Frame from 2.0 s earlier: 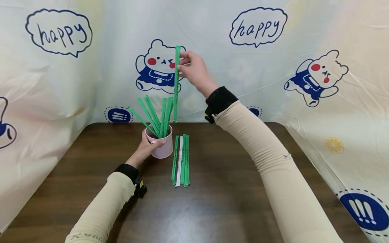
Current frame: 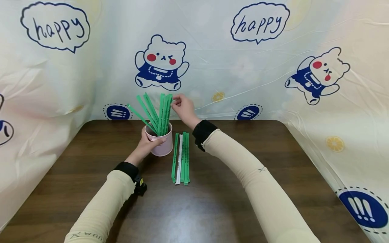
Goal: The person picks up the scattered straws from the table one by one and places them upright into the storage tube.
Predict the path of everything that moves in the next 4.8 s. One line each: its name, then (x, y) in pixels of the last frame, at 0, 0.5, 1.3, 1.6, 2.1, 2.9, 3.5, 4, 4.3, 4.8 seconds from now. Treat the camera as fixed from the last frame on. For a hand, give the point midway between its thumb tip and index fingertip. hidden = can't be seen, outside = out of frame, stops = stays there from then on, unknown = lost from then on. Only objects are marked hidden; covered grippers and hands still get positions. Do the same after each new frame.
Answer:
green wrapped straw: (188, 157) (188, 157) (188, 157) (190, 157) (198, 153) (210, 103) (206, 82) (180, 83) (166, 94) (160, 114)
right hand: (166, 102) (185, 134) (185, 141) (184, 141) (189, 138) (207, 84) (202, 63) (176, 63) (162, 74) (155, 97)

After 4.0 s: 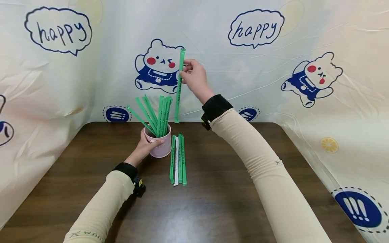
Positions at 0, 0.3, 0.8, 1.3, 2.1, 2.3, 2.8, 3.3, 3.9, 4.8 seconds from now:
green wrapped straw: (179, 86) (166, 96) (160, 115) (160, 120) hidden hidden hidden hidden hidden hidden
green wrapped straw: (184, 160) (184, 160) (184, 160) (184, 160) (184, 160) (184, 160) (184, 160) (186, 159) (191, 159) (204, 114)
right hand: (175, 66) (161, 77) (155, 99) (156, 111) (183, 113) (182, 124) (180, 138) (179, 143) (180, 142) (202, 94)

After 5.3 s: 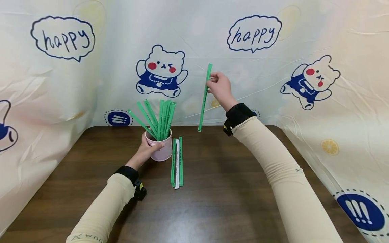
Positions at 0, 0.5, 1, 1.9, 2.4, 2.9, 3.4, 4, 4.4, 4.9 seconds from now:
green wrapped straw: (205, 98) (195, 87) (174, 86) (152, 121) hidden hidden hidden hidden hidden hidden
green wrapped straw: (181, 162) (181, 162) (181, 162) (181, 162) (181, 162) (181, 162) (181, 162) (184, 162) (187, 163) (194, 154)
right hand: (202, 78) (191, 69) (170, 69) (147, 109) (152, 110) (177, 113) (176, 140) (174, 147) (177, 145) (187, 136)

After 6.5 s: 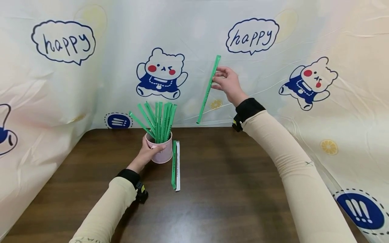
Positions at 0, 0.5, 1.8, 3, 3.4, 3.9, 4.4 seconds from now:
green wrapped straw: (208, 90) (175, 92) (166, 125) hidden hidden hidden hidden
white wrapped straw: (178, 166) (178, 166) (178, 166) (182, 164) (188, 162) (196, 143) (200, 111)
right hand: (208, 73) (173, 76) (157, 115) (172, 149) (177, 147) (189, 127) (197, 95)

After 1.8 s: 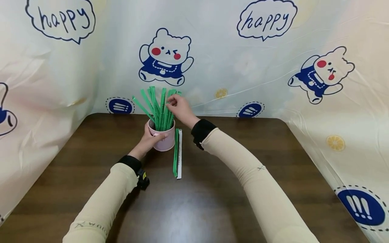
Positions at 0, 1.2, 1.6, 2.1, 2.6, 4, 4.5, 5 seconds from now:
white wrapped straw: (180, 154) (184, 154) (190, 153) (199, 133) (206, 101) (166, 114) (165, 118) (165, 118)
right hand: (160, 103) (175, 139) (180, 137) (192, 117) (203, 83) (161, 102) (169, 106) (174, 138)

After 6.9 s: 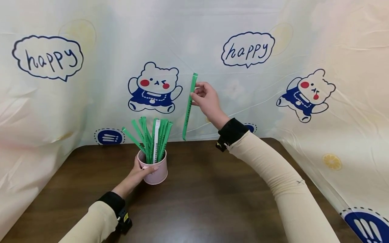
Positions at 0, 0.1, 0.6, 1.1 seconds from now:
green wrapped straw: (189, 107) (185, 106) (164, 120) (161, 140)
right hand: (186, 90) (182, 88) (160, 102) (156, 129)

